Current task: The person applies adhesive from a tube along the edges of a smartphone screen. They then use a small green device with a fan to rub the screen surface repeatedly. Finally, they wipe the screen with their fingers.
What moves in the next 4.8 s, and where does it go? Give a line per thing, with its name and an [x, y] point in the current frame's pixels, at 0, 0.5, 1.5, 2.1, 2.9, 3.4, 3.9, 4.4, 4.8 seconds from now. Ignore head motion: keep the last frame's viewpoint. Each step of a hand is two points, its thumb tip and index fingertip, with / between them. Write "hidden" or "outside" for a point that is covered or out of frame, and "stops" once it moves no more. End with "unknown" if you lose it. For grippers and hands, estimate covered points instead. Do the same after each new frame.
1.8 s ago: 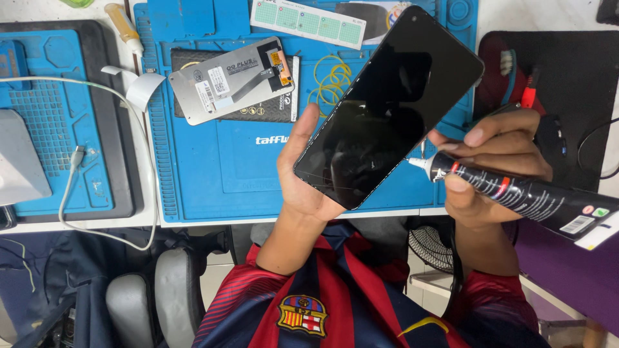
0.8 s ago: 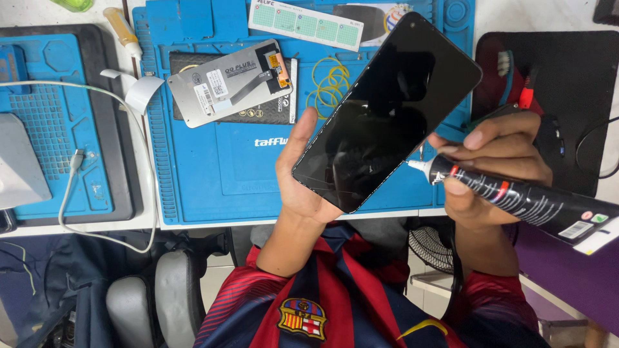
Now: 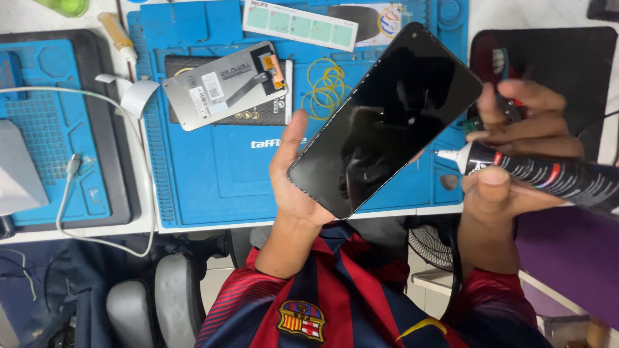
black adhesive tube: [542, 174] [531, 198] [533, 201] [545, 199] [553, 197] [560, 193] [565, 194] [575, 187] [577, 188]
right hand: [481, 169]/[501, 135] [457, 174]/[469, 158] [454, 173]/[471, 151] [471, 169]/[485, 151] [477, 163]/[502, 145] [486, 162]/[514, 144] [492, 165]/[520, 144] [504, 157]/[542, 134] [497, 154]/[546, 130]

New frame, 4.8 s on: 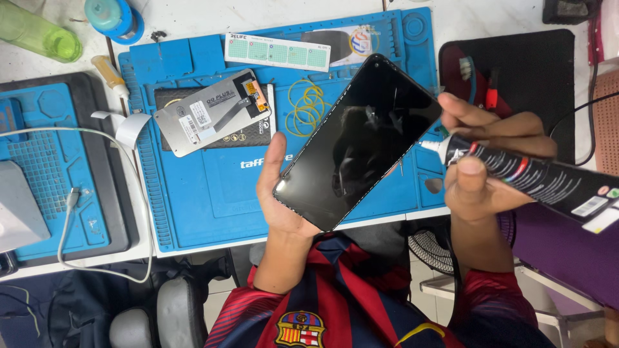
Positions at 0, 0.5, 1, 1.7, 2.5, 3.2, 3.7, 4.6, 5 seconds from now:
black smartphone: [358, 142] [358, 143] [359, 145] [360, 147] [375, 177] [374, 185] stops
black adhesive tube: [534, 178] [537, 177] [539, 182] [544, 174] [557, 169] [499, 206] [491, 218] stops
left hand: [275, 139]/[331, 134] [273, 140]/[329, 133] [275, 142]/[331, 134] [276, 147]/[330, 141] [335, 178]/[352, 130] [338, 206]/[363, 154] [337, 213]/[363, 162] stops
right hand: [461, 154]/[501, 129] [469, 155]/[509, 125] [469, 156]/[503, 129] [486, 145]/[530, 121] [523, 159]/[543, 132] [450, 192]/[462, 158] [440, 203]/[442, 181] [443, 198]/[458, 169] [440, 199]/[455, 169]

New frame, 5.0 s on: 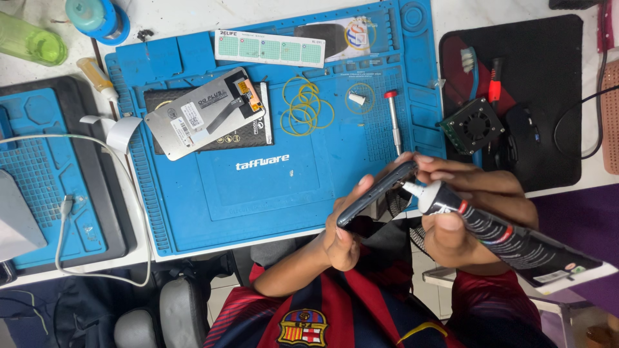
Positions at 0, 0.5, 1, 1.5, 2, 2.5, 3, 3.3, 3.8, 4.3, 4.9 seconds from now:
black adhesive tube: [509, 239] [518, 232] [514, 236] [524, 228] [517, 234] [529, 230] [531, 228] stops
left hand: [337, 225]/[367, 175] [336, 225]/[365, 173] [335, 224]/[366, 173] [335, 223]/[366, 174] [335, 223]/[366, 173] [335, 223]/[365, 173] [333, 215]/[366, 165] [333, 214]/[366, 165] [331, 215]/[364, 165] [332, 213]/[364, 163] [326, 208]/[362, 161]
right hand: [447, 216]/[464, 180] [439, 201]/[449, 167] [446, 209]/[461, 170] [456, 191]/[481, 172] [448, 202]/[470, 168] [464, 201]/[490, 170] [466, 197]/[493, 167] [467, 196]/[494, 169] [469, 197]/[497, 168] [469, 197]/[495, 171] [467, 198]/[492, 175]

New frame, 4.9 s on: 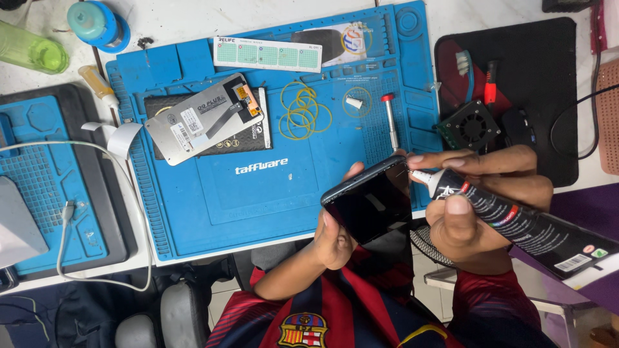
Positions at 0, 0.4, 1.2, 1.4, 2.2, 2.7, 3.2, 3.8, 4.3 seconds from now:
black smartphone: [368, 198] [367, 198] [371, 202] [371, 202] [372, 201] [348, 193] [282, 179] [289, 202] [288, 220]
black adhesive tube: [525, 224] [527, 224] [530, 224] [529, 222] [531, 224] [559, 171] [426, 126] [410, 98] [436, 97]
left hand: [325, 210]/[359, 164] [324, 207]/[358, 162] [327, 207]/[366, 162] [327, 206]/[365, 163] [329, 210]/[365, 164] [299, 159]/[355, 120] [240, 158]/[280, 113] [231, 173]/[265, 139] [210, 191]/[256, 156]
right hand: [460, 197]/[485, 174] [462, 196]/[485, 170] [465, 196]/[488, 161] [463, 196]/[488, 161] [466, 194]/[490, 162] [517, 163]/[554, 128] [415, 122]/[378, 117] [396, 95]/[368, 93] [409, 103]/[389, 97]

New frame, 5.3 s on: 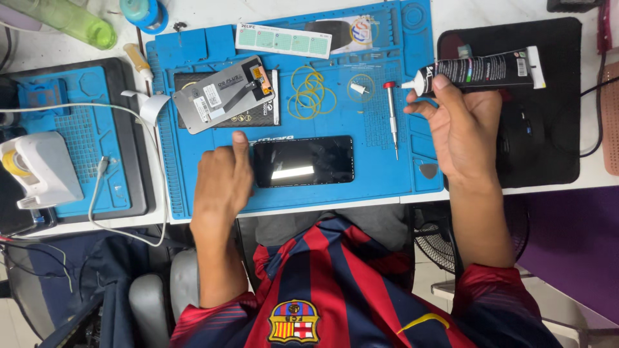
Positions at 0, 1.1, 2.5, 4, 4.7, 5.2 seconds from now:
black adhesive tube: [479, 72] [401, 86] [289, 164] [409, 46] [384, 50] [331, 79]
small white tube cap: [359, 89] [340, 125] [325, 147] hidden hidden [371, 118]
left hand: [246, 132]/[243, 164] [348, 134]/[345, 108] [322, 159]/[311, 134] [273, 206]/[250, 133] [261, 197]/[237, 117] [263, 194]/[239, 115]
right hand: [437, 80]/[432, 83] [423, 106]/[403, 96] [363, 152]/[364, 134] [427, 65]/[436, 16] [407, 74]/[435, 6] [353, 192]/[345, 100]

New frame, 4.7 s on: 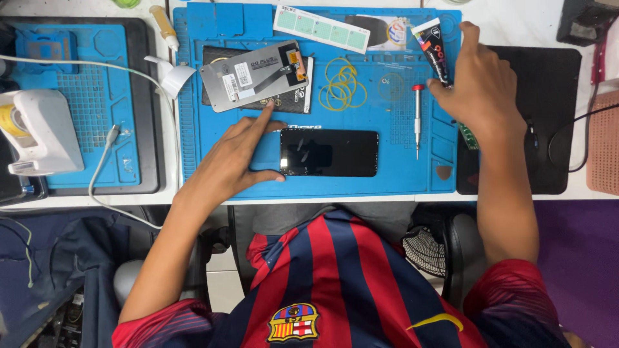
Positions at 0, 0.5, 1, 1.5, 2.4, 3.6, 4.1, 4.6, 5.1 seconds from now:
black smartphone: [329, 153] [329, 153] [335, 149] [317, 128] [299, 144] [358, 114] [356, 104] [337, 100] [332, 102]
black adhesive tube: [434, 52] [420, 68] stops
small green device with black fan: [468, 135] [468, 135] [468, 135] [468, 135] [468, 135] [510, 93] [460, 71] [388, 52] [373, 45]
left hand: [281, 186]/[269, 99] [281, 184]/[270, 98] [286, 182]/[250, 84] [268, 122]/[274, 51] [273, 127]/[303, 95] [326, 89]/[362, 48] [321, 84]/[361, 49] [308, 86]/[346, 72] [305, 83]/[341, 67]
right hand: [429, 81]/[467, 21] [372, 188]/[382, 97] [367, 182]/[412, 92] [335, 200]/[447, 145] [248, 47]/[246, 33] [477, 111]/[502, 60] [420, 114]/[451, 48] [374, 110]/[400, 10] [358, 109]/[364, 11]

